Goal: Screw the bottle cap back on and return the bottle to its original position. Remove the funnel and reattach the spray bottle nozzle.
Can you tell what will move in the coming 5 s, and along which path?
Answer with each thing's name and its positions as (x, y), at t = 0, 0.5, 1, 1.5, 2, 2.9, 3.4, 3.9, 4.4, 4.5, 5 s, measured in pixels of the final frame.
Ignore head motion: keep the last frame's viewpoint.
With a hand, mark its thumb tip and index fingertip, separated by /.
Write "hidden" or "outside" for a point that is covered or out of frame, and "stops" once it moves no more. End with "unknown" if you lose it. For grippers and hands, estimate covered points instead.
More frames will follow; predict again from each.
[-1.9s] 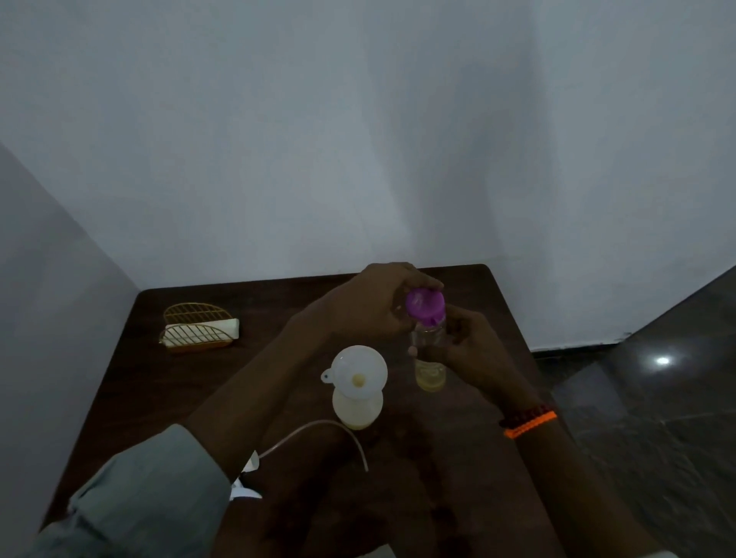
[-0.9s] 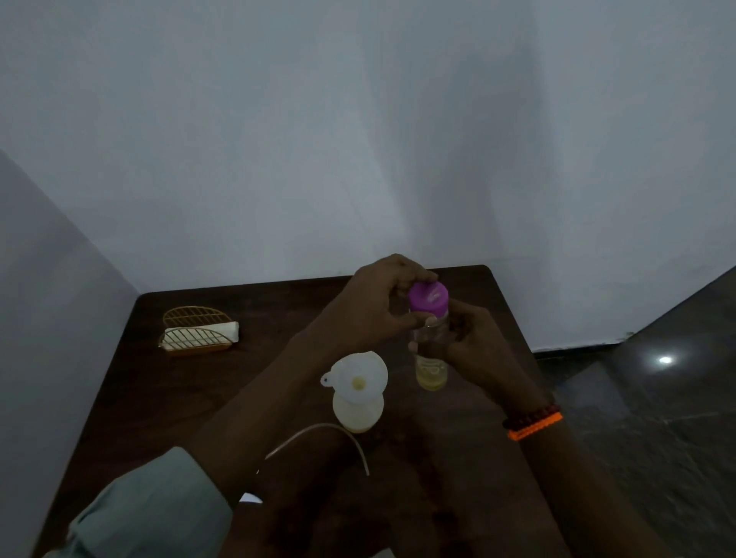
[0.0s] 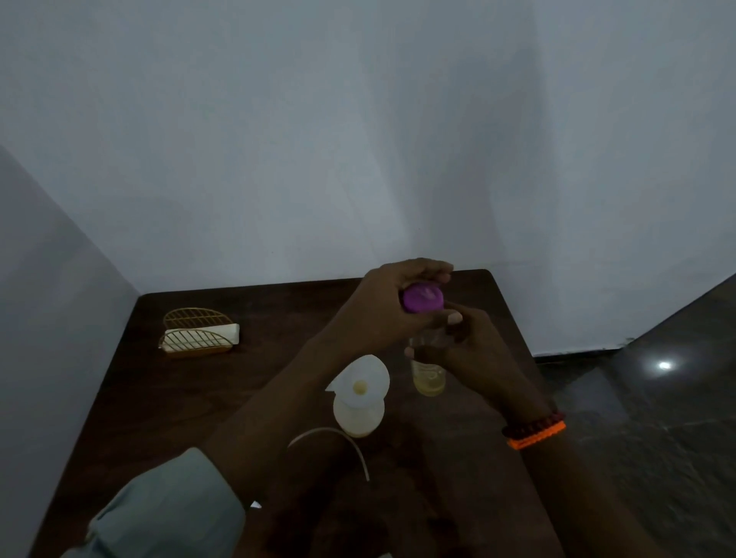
clear slim bottle with yellow liquid: (428, 354) (423, 353) (425, 347) (387, 311) (278, 246) (275, 274) stops
purple bottle cap: (422, 298) (415, 295) (421, 292) (372, 253) (255, 191) (265, 237) stops
white plastic funnel: (361, 381) (361, 381) (361, 381) (361, 381) (361, 381) (361, 381) (361, 381) (361, 374) (364, 369) (364, 370) (342, 315)
left hand: (455, 315)/(447, 263) (447, 306)/(433, 256) (433, 311)/(419, 264) (381, 268)/(376, 220) (265, 198)/(254, 164) (268, 248)/(265, 223) (298, 345)/(306, 352) (336, 358)/(345, 368) (336, 351)/(348, 365) (335, 352)/(348, 366) (323, 302)/(337, 315)
right hand: (413, 349)/(417, 321) (406, 346)/(408, 317) (408, 343)/(410, 308) (364, 305)/(365, 274) (253, 240)/(265, 217) (268, 269)/(279, 254) (356, 302)/(355, 317) (383, 351)/(374, 363) (385, 345)/(374, 353) (385, 344)/(373, 354) (378, 300)/(357, 291)

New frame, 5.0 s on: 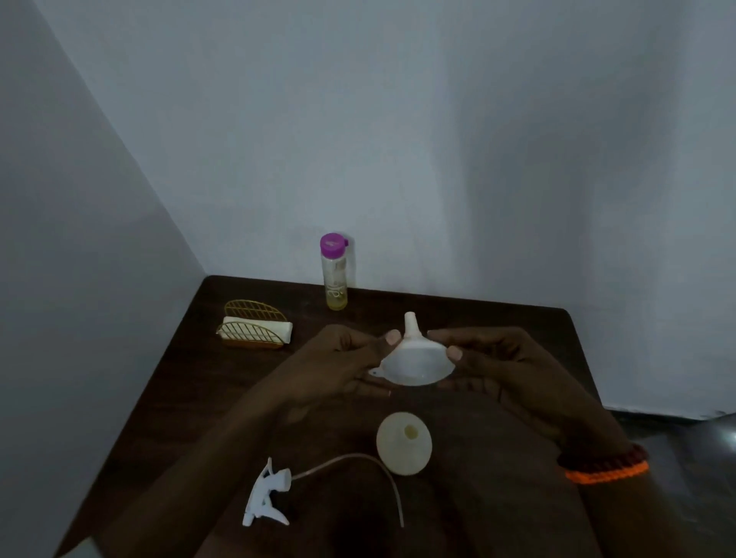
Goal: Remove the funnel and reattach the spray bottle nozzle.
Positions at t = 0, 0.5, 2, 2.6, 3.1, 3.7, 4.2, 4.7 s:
white plastic funnel: (413, 358) (392, 334) (375, 311) stops
white spray nozzle with tube: (266, 491) (266, 491) (266, 491) (272, 481) (271, 484) (275, 440) (255, 429) (294, 439)
left hand: (395, 340)/(406, 355) (389, 345)/(393, 314) (337, 380)/(334, 369) (274, 489)/(270, 460) (271, 492)/(262, 479) (277, 452)/(275, 427) (255, 458)/(260, 414) (310, 458)/(324, 408)
right hand: (461, 354)/(436, 336) (408, 339)/(399, 313) (440, 363)/(442, 358) (403, 493)/(414, 491) (393, 501)/(399, 499) (428, 437)/(432, 443) (408, 431)/(409, 423) (388, 445)/(404, 428)

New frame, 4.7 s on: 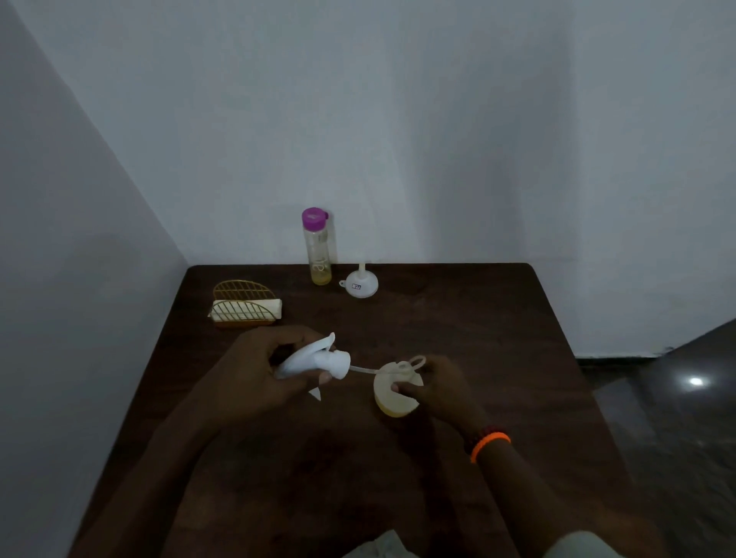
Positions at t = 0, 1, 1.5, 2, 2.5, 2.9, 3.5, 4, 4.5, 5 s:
white spray nozzle with tube: (314, 361) (377, 339) (413, 359) stops
left hand: (331, 374)/(335, 340) (381, 352)/(378, 322) (410, 372)/(415, 355) (423, 379)/(415, 363) (424, 378)/(422, 356) (417, 373)/(424, 358) (419, 378)/(417, 341) (409, 378)/(423, 350) (421, 379)/(418, 335) (424, 376)/(419, 325)
right hand: (390, 389)/(402, 376) (397, 388)/(399, 370) (398, 390)/(409, 388) (400, 388)/(405, 384) stops

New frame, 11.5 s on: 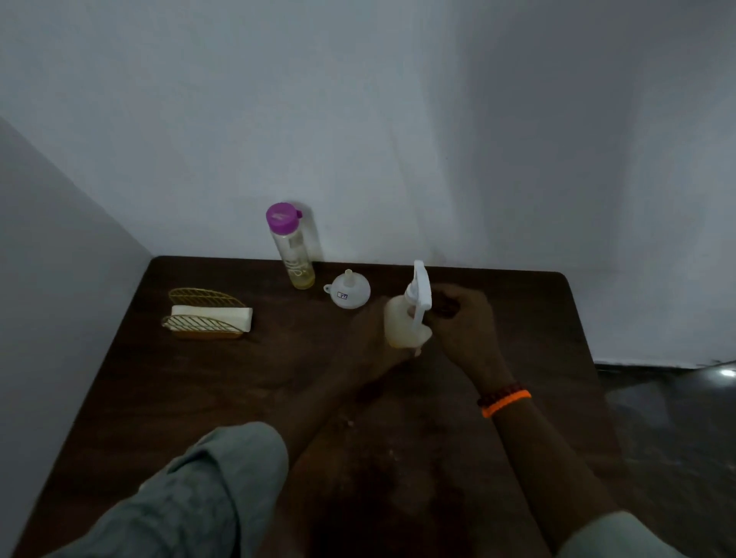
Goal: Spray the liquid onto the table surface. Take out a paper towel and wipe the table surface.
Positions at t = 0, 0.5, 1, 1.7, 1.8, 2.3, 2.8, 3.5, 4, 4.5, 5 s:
translucent spray bottle body: (405, 323) (411, 281) stops
white spray nozzle with tube: (420, 289) (420, 249) (423, 242) stops
white paper towel: hidden hidden hidden hidden hidden (205, 316) (205, 318) (174, 314) (235, 386) (274, 388) (290, 414)
right hand: (419, 310)/(417, 288) (422, 263)/(419, 248) (431, 285)/(439, 271) (255, 347)/(256, 341) (246, 332)/(244, 325) (238, 308)/(243, 301) (242, 310)/(243, 308) (218, 299)/(214, 292) (243, 352)/(245, 336) (293, 397)/(290, 352) (298, 392)/(291, 377)

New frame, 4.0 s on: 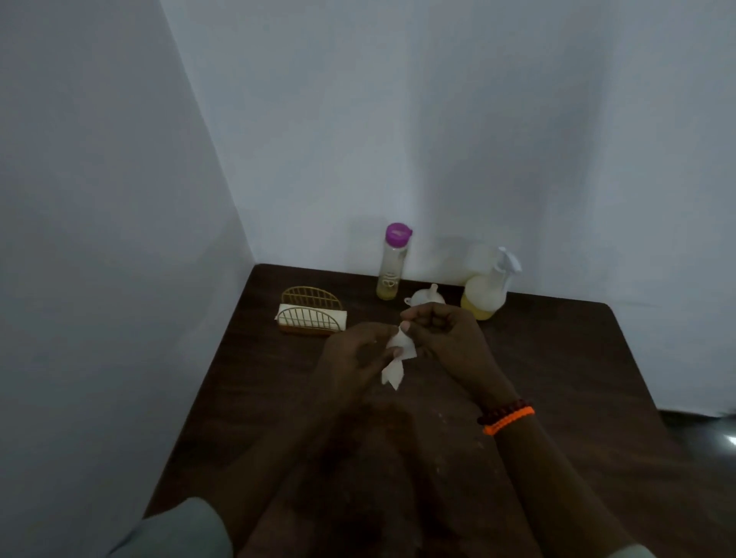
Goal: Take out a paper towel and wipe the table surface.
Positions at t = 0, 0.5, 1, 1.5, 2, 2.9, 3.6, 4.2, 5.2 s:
white paper towel: (398, 354) (429, 358) (441, 380) (426, 383) (432, 372) (461, 381) (419, 402) (464, 442) (511, 502)
left hand: (396, 346)/(396, 324) (419, 340)/(423, 337) (439, 360)/(442, 356) (396, 387)/(401, 385) (394, 384)/(409, 364) (351, 404)/(340, 377) (342, 419)/(338, 389) (345, 448)/(342, 416) (360, 494)/(351, 467)
right hand: (407, 327)/(406, 317) (445, 365)/(440, 332) (447, 363)/(439, 351) (471, 372)/(465, 369) (474, 388)/(466, 380) (428, 397)/(450, 363) (395, 427)/(407, 386) (421, 460)/(446, 419) (479, 528)/(501, 479)

